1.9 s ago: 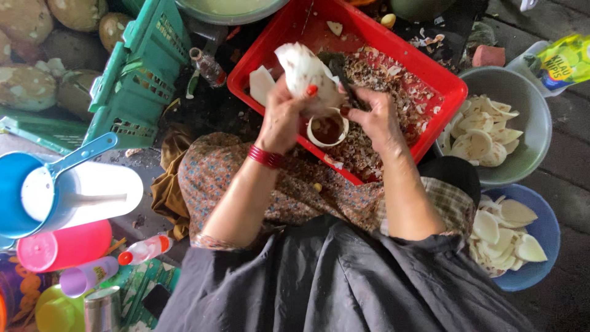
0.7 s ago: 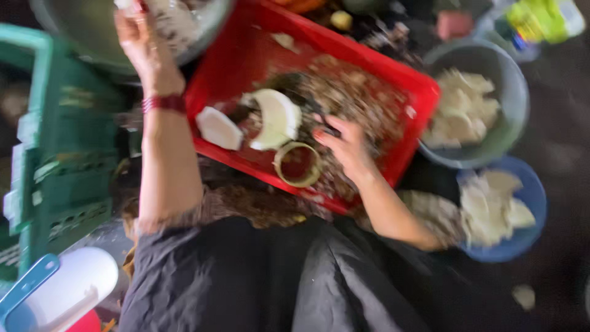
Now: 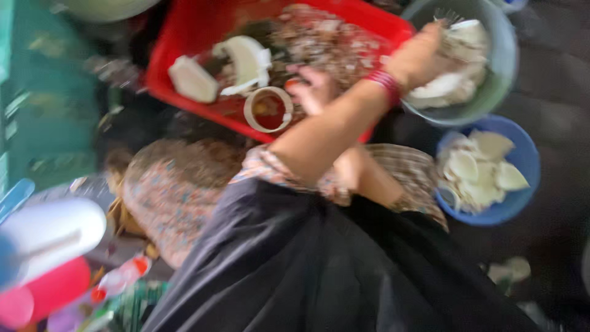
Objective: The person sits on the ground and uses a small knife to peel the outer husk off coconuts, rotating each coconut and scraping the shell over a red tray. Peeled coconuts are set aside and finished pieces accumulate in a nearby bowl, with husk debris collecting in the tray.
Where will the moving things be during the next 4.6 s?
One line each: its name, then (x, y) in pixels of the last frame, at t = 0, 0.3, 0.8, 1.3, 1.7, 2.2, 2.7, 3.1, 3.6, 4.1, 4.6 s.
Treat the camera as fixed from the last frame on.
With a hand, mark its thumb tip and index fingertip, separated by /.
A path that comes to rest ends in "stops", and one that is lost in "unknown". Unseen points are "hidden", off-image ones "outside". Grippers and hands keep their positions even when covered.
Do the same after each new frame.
small dark-handled peeling knife: (317, 50) (329, 39) (297, 51) (293, 46) (282, 37) (277, 68) (276, 56) (277, 58) (277, 45) (278, 58) (279, 68)
small angular coconut piece: (193, 79) (193, 79) (204, 87) (247, 87) (263, 92) (266, 92) (266, 89) (267, 90) (276, 93) (278, 98) (264, 86)
left hand: (463, 61)/(449, 21) (277, 29)/(286, 6) (194, 79)/(193, 60) (266, 112)/(243, 87) (271, 104)/(264, 79) (273, 106)/(271, 98) (271, 104)/(269, 89) (275, 104)/(272, 85) (274, 109)/(273, 87) (279, 107)/(278, 86) (271, 101)/(270, 84)
right hand: (293, 86)/(291, 66) (314, 61)/(315, 49) (295, 74)/(294, 57) (280, 76)/(277, 49) (281, 68)/(275, 60) (266, 77)/(266, 64) (273, 68)/(269, 53) (274, 68)/(276, 62) (280, 65)/(276, 60) (279, 71)/(281, 64) (279, 72)/(278, 61)

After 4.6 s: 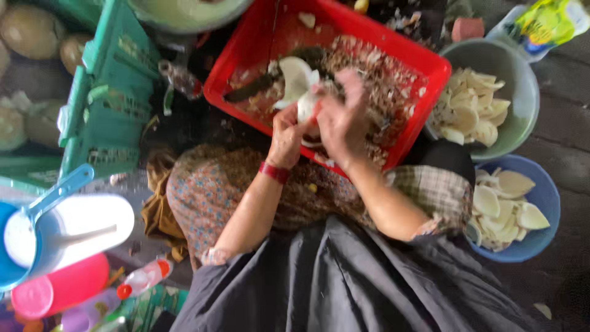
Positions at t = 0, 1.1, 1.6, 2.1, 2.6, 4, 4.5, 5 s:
small dark-handled peeling knife: (330, 89) (338, 77) (327, 89) (347, 63) (357, 68) (395, 71) (392, 76) (383, 77)
small angular coconut piece: (309, 106) (314, 107) (311, 110) (330, 120) (319, 96) (361, 87) stops
round brown coconut: (42, 124) (42, 124) (42, 124) (42, 124) (42, 124) (42, 124) (48, 109) (141, 33)
left hand: (317, 119)/(317, 104) (313, 116)/(315, 100) (319, 124)/(320, 106) (319, 129)/(322, 110) (324, 108)/(318, 94) (85, 121)/(73, 93) (78, 117)/(66, 95) (219, 66)/(191, 50)
right hand: (330, 92)/(329, 84) (330, 84)/(331, 84) (328, 93)/(329, 87) (339, 90)/(339, 82) (354, 91)/(350, 78) (383, 83)/(390, 61) (380, 90)/(387, 66) (372, 91)/(376, 69)

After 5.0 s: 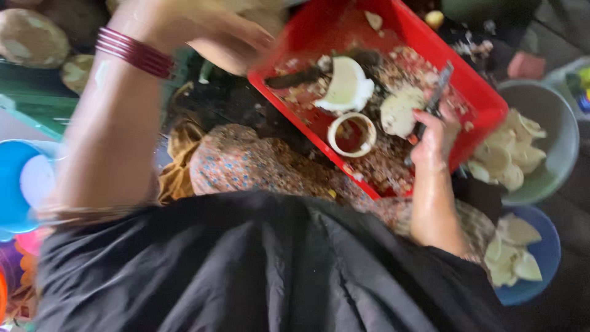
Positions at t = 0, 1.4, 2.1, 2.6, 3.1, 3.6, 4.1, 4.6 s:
small dark-handled peeling knife: (433, 103) (443, 97) (448, 96) (419, 92) (408, 91) (446, 92) (467, 94) (404, 80)
small angular coconut piece: (403, 112) (403, 112) (426, 117) hidden hidden hidden hidden hidden
curved coconut piece with brown skin: (346, 86) (346, 86) (360, 127) (371, 115) (376, 120) (385, 130) (416, 105) hidden
round brown coconut: (235, 32) (358, 132) (399, 125) (373, 121) (356, 119) (355, 117) (363, 138) (373, 130)
left hand: (277, 57)/(249, 29) (321, 110)/(329, 102) (350, 135)/(348, 91) (369, 159)/(348, 87) (373, 145)/(329, 75) (350, 116)/(323, 92) (363, 166)/(336, 85) (380, 145)/(359, 82)
right hand: (418, 115)/(428, 92) (427, 115)/(434, 93) (435, 116)/(439, 95) (411, 118)/(407, 93) (406, 106)/(393, 100) (428, 111)/(425, 93) (457, 100)/(443, 91) (395, 98)/(403, 91)

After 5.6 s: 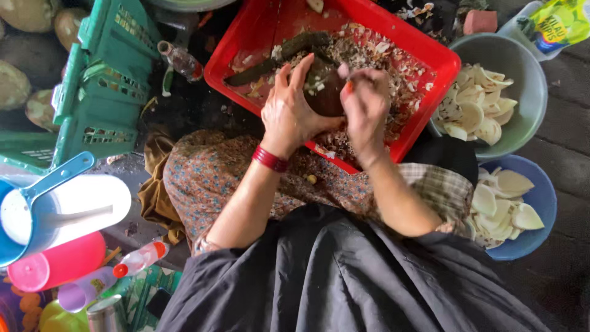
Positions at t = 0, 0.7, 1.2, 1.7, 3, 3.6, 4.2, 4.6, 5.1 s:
small dark-handled peeling knife: (345, 72) (308, 96) (337, 56) (300, 85) (335, 60) (351, 51) (335, 63) (334, 53) (347, 59)
round brown coconut: (321, 90) (310, 85) (320, 89) (317, 89) (320, 85) (326, 93) (320, 91) stops
left hand: (336, 117)/(312, 57) (326, 124)/(317, 57) (328, 125)/(317, 61) (332, 114)/(318, 56) (336, 116)/(318, 58) (331, 123)/(317, 54) (338, 107)/(316, 62) (335, 104)/(318, 65) (330, 120)/(314, 59)
right hand: (345, 88)/(344, 78) (335, 88)/(330, 78) (342, 79)/(337, 67) (332, 88)/(328, 66) (335, 74)/(330, 63) (348, 77)/(339, 86) (342, 79)/(336, 76) (342, 80)/(332, 80) (352, 74)/(341, 73)

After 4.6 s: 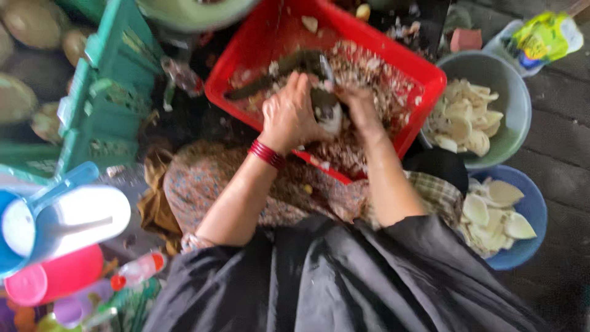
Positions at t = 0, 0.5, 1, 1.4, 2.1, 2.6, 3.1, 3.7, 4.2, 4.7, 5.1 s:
small dark-handled peeling knife: (328, 74) (340, 78) (330, 91) (320, 103) hidden hidden (331, 89) (342, 78) (314, 82) (326, 66) (336, 64)
round brown coconut: (319, 113) (315, 113) (319, 109) (317, 110) (318, 104) (319, 105) (319, 105) (317, 100) (312, 100) (317, 101) (320, 102)
left hand: (330, 121)/(313, 85) (326, 136)/(309, 80) (328, 127)/(322, 76) (328, 121)/(315, 79) (326, 124)/(314, 78) (335, 128)/(321, 78) (336, 123)/(320, 86) (331, 114)/(310, 72) (332, 115)/(309, 76) (336, 126)/(313, 73) (331, 124)/(314, 73)
right hand: (336, 98)/(327, 98) (346, 92)/(335, 91) (335, 99)/(333, 87) (332, 103)/(335, 88) (336, 94)/(334, 86) (344, 94)/(339, 83) (341, 100)/(337, 92) (336, 93)/(336, 80) (333, 94)/(332, 77) (337, 91)/(333, 81) (342, 85)/(338, 79)

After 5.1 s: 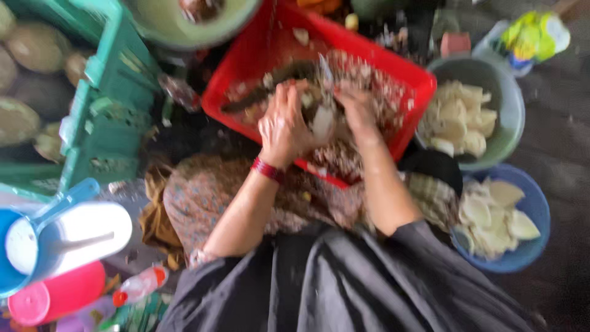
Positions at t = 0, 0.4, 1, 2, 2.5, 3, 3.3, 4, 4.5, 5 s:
small dark-handled peeling knife: (327, 76) (324, 72) (309, 87) (334, 81) (320, 76) (330, 91) (315, 80) (316, 88) (314, 76) (327, 84)
left hand: (326, 134)/(306, 85) (321, 137)/(304, 85) (323, 135)/(303, 81) (328, 130)/(299, 76) (318, 133)/(308, 77) (323, 138)/(301, 77) (319, 135)/(301, 81) (320, 132)/(305, 81) (319, 139)/(305, 83) (326, 135)/(313, 85)
right hand: (334, 95)/(330, 89) (332, 90)/(326, 84) (325, 91)/(325, 80) (341, 95)/(336, 92) (325, 94)/(322, 79) (333, 106)/(325, 102) (314, 105)/(312, 95) (322, 109)/(319, 91) (318, 105)/(318, 97) (333, 98)/(335, 88)

